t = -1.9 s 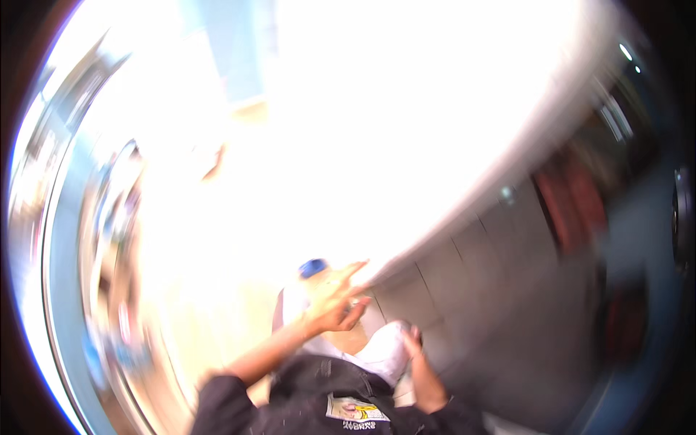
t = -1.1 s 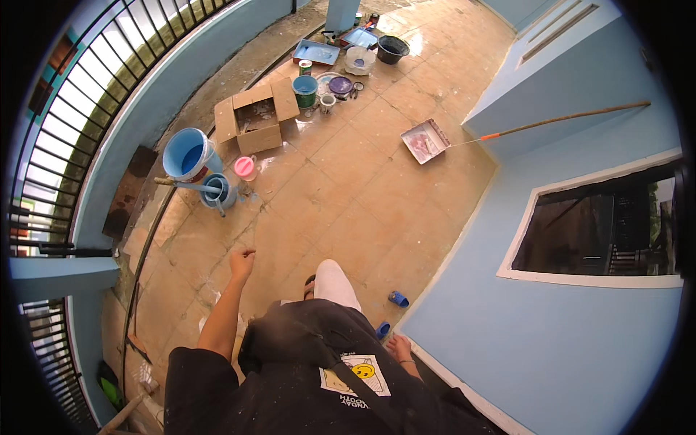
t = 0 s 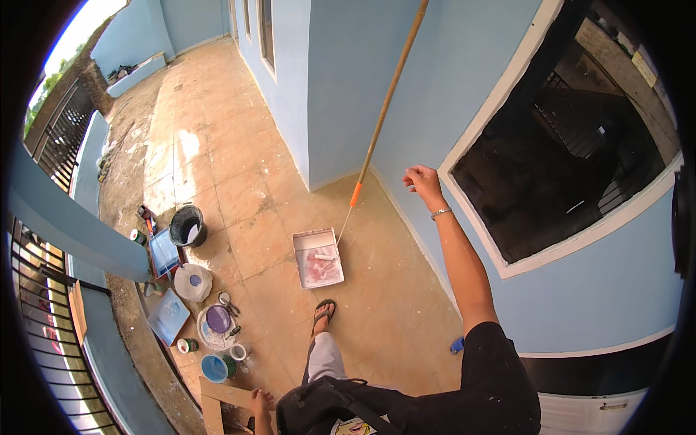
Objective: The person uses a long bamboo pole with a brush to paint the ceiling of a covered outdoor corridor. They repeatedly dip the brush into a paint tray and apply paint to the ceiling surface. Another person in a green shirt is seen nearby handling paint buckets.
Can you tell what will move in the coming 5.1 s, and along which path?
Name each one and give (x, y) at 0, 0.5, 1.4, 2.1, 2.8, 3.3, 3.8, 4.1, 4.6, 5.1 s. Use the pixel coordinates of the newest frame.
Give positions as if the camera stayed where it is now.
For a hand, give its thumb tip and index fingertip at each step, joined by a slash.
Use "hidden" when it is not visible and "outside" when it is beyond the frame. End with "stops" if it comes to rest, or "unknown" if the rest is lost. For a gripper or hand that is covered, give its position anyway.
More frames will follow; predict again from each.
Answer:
long bamboo pole with paint roller: (390, 92) (403, 74) (467, 291) (418, 431) outside outside outside outside outside outside
left hand: (260, 389)/(261, 388) (265, 367)/(257, 367) (305, 335)/(304, 329) outside/(432, 431) outside outside outside outside outside outside
right hand: (407, 169)/(405, 174) (396, 82)/(406, 85) (504, 273)/(510, 256) outside outside outside outside outside outside outside

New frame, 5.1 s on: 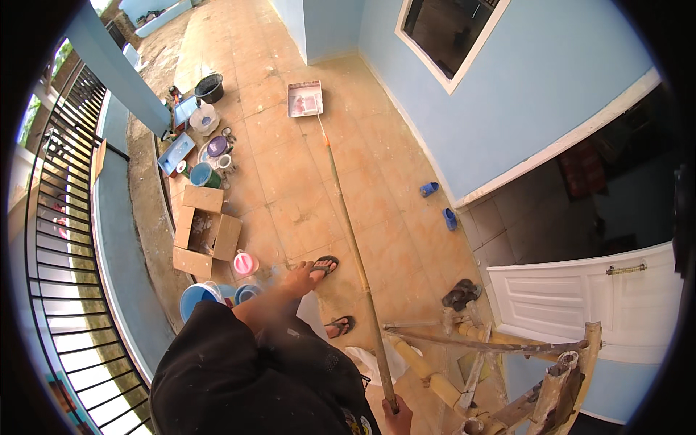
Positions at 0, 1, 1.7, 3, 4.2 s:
long bamboo pole with paint roller: (355, 250) (325, 223) (267, 172) hidden hidden
left hand: (317, 274)/(311, 264) (321, 279)/(317, 268) (364, 334)/(359, 323) (161, 385)/(160, 380) (44, 298)/(44, 297)
right hand: (384, 400)/(390, 395) (334, 308)/(340, 295) (337, 347)/(338, 331) unknown

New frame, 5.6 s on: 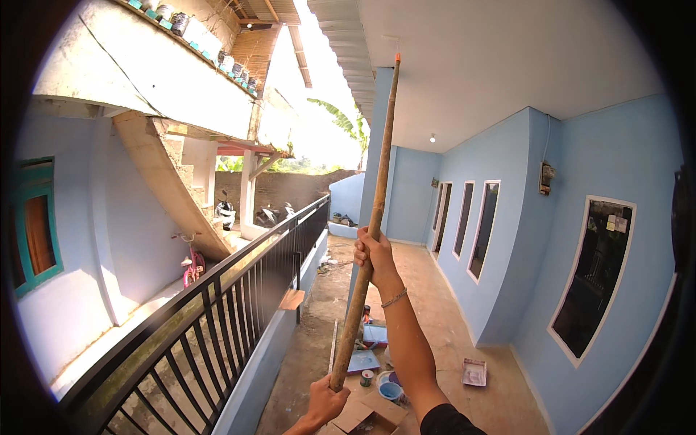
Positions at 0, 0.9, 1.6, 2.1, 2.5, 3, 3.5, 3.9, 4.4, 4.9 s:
long bamboo pole with paint roller: (380, 201) (409, 241) (388, 204) (400, 203) (426, 227) (412, 218) (395, 196) (409, 216) (417, 223) (410, 216)
left hand: (348, 391)/(340, 389) (417, 285)/(413, 275) (396, 211)/(399, 212) (409, 214)/(411, 213) (427, 286)/(422, 265) (417, 241)/(418, 231) (395, 223)/(397, 225) (407, 228)/(410, 231) (415, 248)/(416, 234) (406, 249)/(406, 236)
right hand: (358, 234)/(362, 242) (356, 413)/(355, 417) (348, 329)/(353, 336) (363, 339)/(368, 348) (370, 417)/(376, 417) (365, 374)/(369, 382) (366, 294)/(370, 301) (364, 377)/(368, 385) (352, 428)/(355, 434) (344, 418)/(351, 426)

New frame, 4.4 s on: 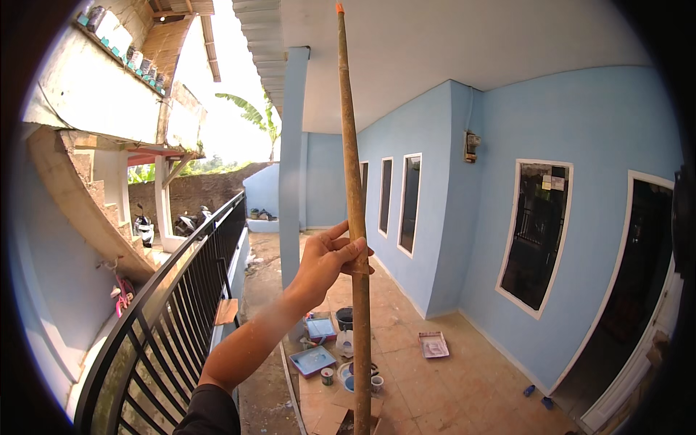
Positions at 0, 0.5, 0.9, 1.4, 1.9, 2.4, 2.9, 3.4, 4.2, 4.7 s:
long bamboo pole with paint roller: (355, 207) (343, 200) (346, 200) (329, 194) (303, 193) (297, 170) (311, 180) (335, 208) (314, 188) (392, 279)
left hand: (363, 239)/(358, 221) (350, 242)/(345, 224) (350, 266)/(343, 240) (332, 204)/(330, 198) (310, 195)/(308, 192) (303, 158)/(307, 160) (316, 190)/(313, 184) (342, 283)/(333, 255) (318, 196)/(315, 187) (407, 319)/(398, 301)
right hand: outside outside (333, 427)/(339, 432) (318, 401)/(327, 409) (291, 379)/(302, 392) (278, 316)/(284, 326) (302, 351)/(308, 359) (329, 428)/(335, 432) (301, 367)/(308, 373) outside

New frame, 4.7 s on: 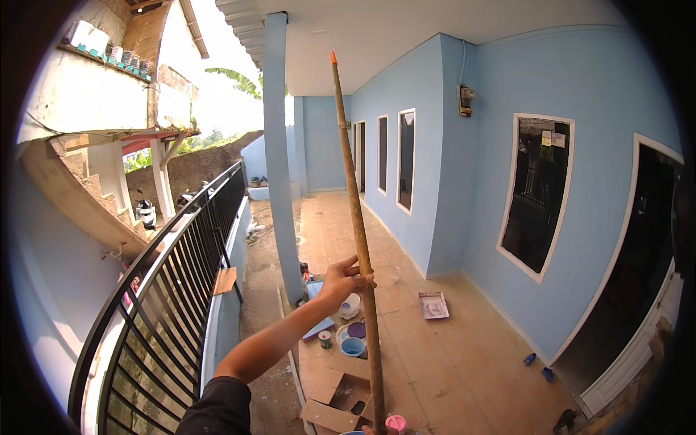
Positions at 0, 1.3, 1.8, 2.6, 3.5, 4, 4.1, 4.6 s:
long bamboo pole with paint roller: (360, 234) (513, 413) (507, 394) (493, 372) (501, 372) (503, 376) (504, 383) (498, 380)
left hand: (372, 277)/(365, 258) (521, 428)/(514, 426) (517, 415)/(513, 416) (496, 425)/(491, 426) outside (475, 431)/(475, 429) (476, 433)/(476, 432) (477, 434)/outside

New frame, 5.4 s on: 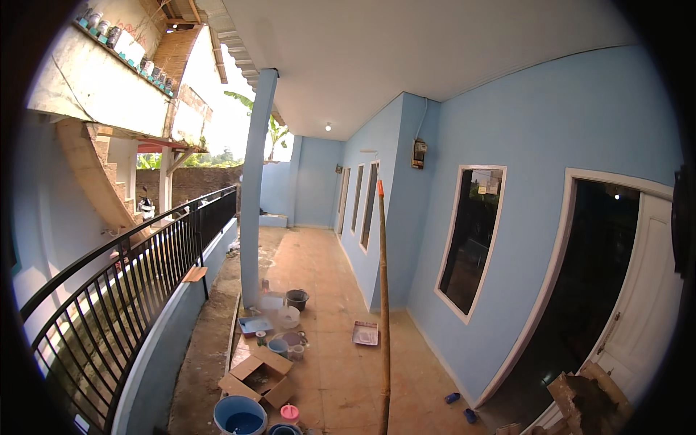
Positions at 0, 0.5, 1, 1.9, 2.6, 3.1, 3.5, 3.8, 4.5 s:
long bamboo pole with paint roller: (385, 321) (289, 212) (232, 192) (282, 165) (260, 177) (235, 186) (266, 174) (294, 160) (286, 162)
left hand: outside (272, 407)/(263, 405) (208, 408)/(207, 404) (268, 279)/(263, 282) (236, 341)/(233, 340) (208, 389)/(207, 382) (242, 345)/(239, 344) (273, 285)/(269, 286) (266, 281)/(263, 280)
right hand: outside (263, 341)/(267, 325) (203, 254)/(208, 250) (278, 166)/(284, 165) (243, 208)/(249, 200) (211, 227)/(220, 215) (256, 190)/(263, 184) (289, 166)/(294, 163) (280, 167)/(284, 164)

